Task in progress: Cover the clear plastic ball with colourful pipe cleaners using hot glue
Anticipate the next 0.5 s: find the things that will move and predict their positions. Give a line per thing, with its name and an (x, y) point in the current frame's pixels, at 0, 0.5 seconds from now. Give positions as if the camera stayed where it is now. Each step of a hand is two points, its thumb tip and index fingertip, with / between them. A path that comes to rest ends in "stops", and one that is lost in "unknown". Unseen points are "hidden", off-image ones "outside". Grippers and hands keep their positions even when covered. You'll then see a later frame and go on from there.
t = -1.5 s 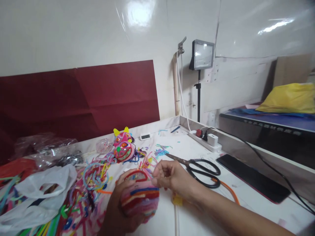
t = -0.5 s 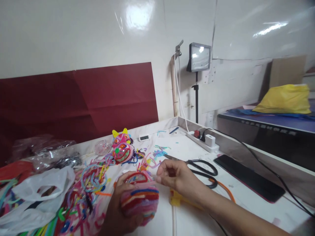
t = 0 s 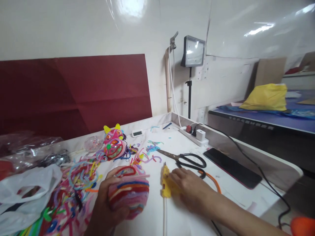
left hand: (129, 203)/(120, 181) (123, 206)/(116, 180)
right hand: (182, 193)/(170, 183) (179, 190)/(166, 176)

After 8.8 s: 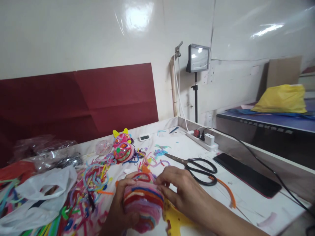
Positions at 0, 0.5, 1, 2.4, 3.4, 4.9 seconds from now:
ball covered in colourful pipe cleaners: (143, 202) (143, 201) (139, 200) (137, 185) (138, 184) (140, 189)
left hand: (138, 216)/(134, 185) (136, 215)/(133, 185) (135, 211)/(130, 183) (138, 185)/(127, 176) (139, 183)/(129, 175) (142, 189)/(133, 180)
right hand: (160, 185)/(156, 189) (162, 188)/(156, 194) (162, 201)/(154, 195) (150, 178)/(146, 172) (151, 179)/(146, 171) (155, 183)/(146, 174)

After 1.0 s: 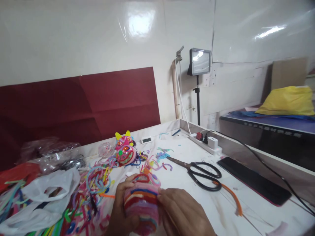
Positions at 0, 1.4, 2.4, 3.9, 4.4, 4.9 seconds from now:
ball covered in colourful pipe cleaners: (142, 204) (139, 188) (140, 188) (142, 192) (142, 193) (141, 195)
left hand: (137, 215)/(133, 186) (140, 188)/(130, 179) (141, 186)/(132, 178) (144, 192)/(136, 183) (144, 193)/(134, 183) (142, 194)/(132, 183)
right hand: (165, 205)/(156, 198) (153, 182)/(148, 176) (153, 182)/(148, 174) (157, 186)/(149, 178) (157, 187)/(148, 179) (154, 190)/(147, 185)

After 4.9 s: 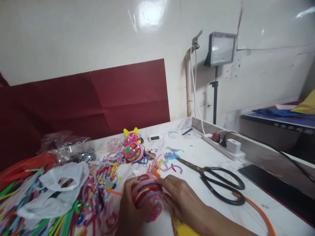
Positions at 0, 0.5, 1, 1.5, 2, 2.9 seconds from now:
left hand: (148, 196)/(138, 183) (158, 204)/(148, 179) (154, 207)/(150, 183) (154, 206)/(146, 182) (156, 211)/(144, 183) (153, 211)/(146, 184)

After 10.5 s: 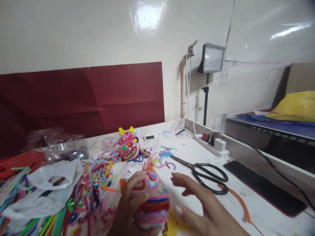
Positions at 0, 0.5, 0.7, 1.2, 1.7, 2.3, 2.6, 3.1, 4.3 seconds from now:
ball covered in colourful pipe cleaners: (151, 203) (153, 204) (154, 203) (155, 201) (143, 192) (147, 192) (147, 192) (146, 196) (146, 196)
left hand: (152, 215)/(149, 197) (156, 213)/(156, 199) (155, 210)/(155, 196) (157, 210)/(156, 194) (147, 200)/(140, 181) (153, 208)/(143, 184) (152, 209)/(144, 184) (153, 213)/(140, 180) (149, 206)/(145, 183)
right hand: (176, 205)/(173, 177) (158, 194)/(158, 174) (161, 195)/(159, 175) (160, 193)/(160, 175) (145, 185)/(148, 166) (148, 184)/(151, 172) (150, 184)/(152, 172) (145, 187)/(151, 174) (146, 186)/(149, 178)

